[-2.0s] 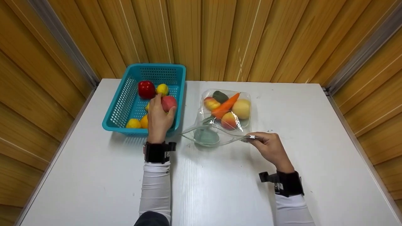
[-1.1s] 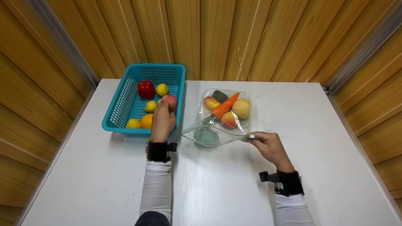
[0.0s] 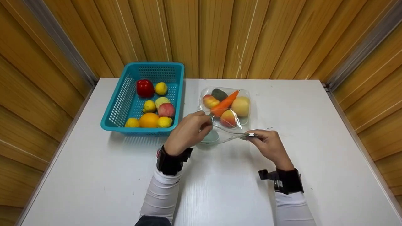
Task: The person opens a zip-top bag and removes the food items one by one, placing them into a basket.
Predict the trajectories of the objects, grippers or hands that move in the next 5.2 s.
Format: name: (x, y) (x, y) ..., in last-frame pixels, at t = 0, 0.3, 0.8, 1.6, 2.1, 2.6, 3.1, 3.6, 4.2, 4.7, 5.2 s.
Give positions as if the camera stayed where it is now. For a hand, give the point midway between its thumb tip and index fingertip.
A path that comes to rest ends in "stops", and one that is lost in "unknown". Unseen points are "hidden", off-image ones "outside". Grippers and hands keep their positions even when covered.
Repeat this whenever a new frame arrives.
orange carrot with green top: (224, 105) (224, 105) (224, 105) (224, 105) (224, 105) (223, 107) (222, 110) (220, 115) (215, 126) (212, 129) (212, 128)
left hand: (216, 130) (225, 141) (221, 141) (221, 123) (216, 122) (215, 126) (214, 126) (218, 133) (211, 138) (207, 133) (209, 131)

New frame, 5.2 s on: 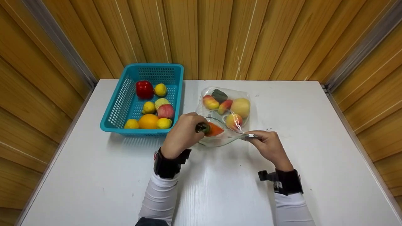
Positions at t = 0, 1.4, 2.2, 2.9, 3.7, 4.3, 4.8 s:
orange carrot with green top: (212, 129) (195, 121) (176, 101) (143, 97) (134, 105) (137, 103) (137, 109)
left hand: (208, 132) (185, 115) (163, 101) (141, 100) (136, 109) (153, 109) (177, 109)

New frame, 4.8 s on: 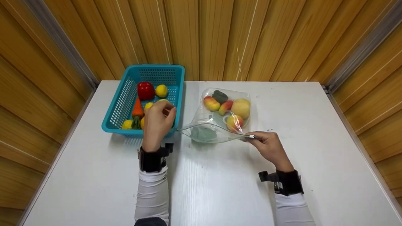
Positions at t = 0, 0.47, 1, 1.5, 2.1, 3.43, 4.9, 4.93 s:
red-yellow peach: (235, 123) (235, 123) (235, 123) (235, 123) (235, 123) (215, 119) (209, 137) (209, 137)
left hand: (178, 110) (213, 126) (226, 142) (221, 138) (225, 130) (222, 123) (216, 140) (215, 139)

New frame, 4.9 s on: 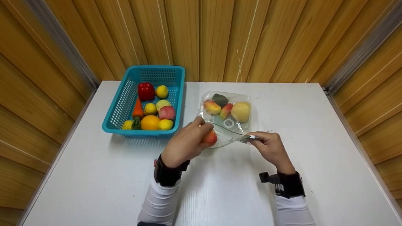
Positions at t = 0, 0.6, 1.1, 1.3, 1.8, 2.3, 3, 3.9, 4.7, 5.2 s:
red-yellow peach: (209, 137) (190, 119) (166, 108) (157, 108) (151, 109) stops
left hand: (215, 140) (196, 120) (171, 106) (161, 105) (154, 107) (184, 115) (219, 143) (236, 124) (246, 117) (248, 116)
right hand: (250, 140) (249, 140) (250, 140) (250, 140) (250, 140) (250, 141) (250, 139) (254, 137) (259, 133) (257, 134)

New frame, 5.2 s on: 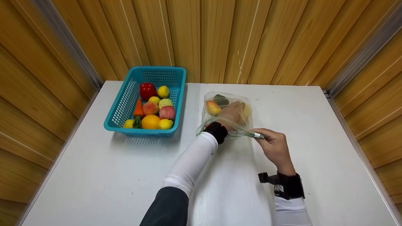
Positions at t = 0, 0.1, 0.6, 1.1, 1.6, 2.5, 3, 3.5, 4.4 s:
clear zip-top bag: (226, 116) (227, 116) (225, 117) (221, 120) (219, 123) (218, 124) (219, 123) (219, 121) (219, 119)
large pale yellow pear: (243, 112) (243, 113) (238, 118) (229, 126) (218, 138) (213, 141) (209, 139) (202, 134) (172, 104)
left hand: (247, 118) (247, 118) (242, 118) (235, 127) (225, 140) (221, 144) (218, 144) (210, 137) (180, 106)

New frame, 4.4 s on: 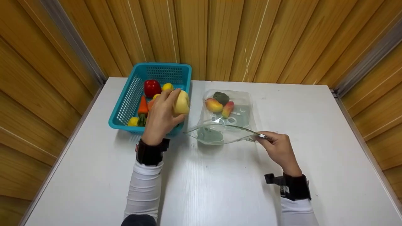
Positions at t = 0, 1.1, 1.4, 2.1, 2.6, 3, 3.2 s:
large pale yellow pear: (180, 103) (177, 90) (177, 91) (173, 90) stops
left hand: (187, 104) (183, 93) (182, 90) (212, 107) (231, 145) (225, 147) (226, 146)

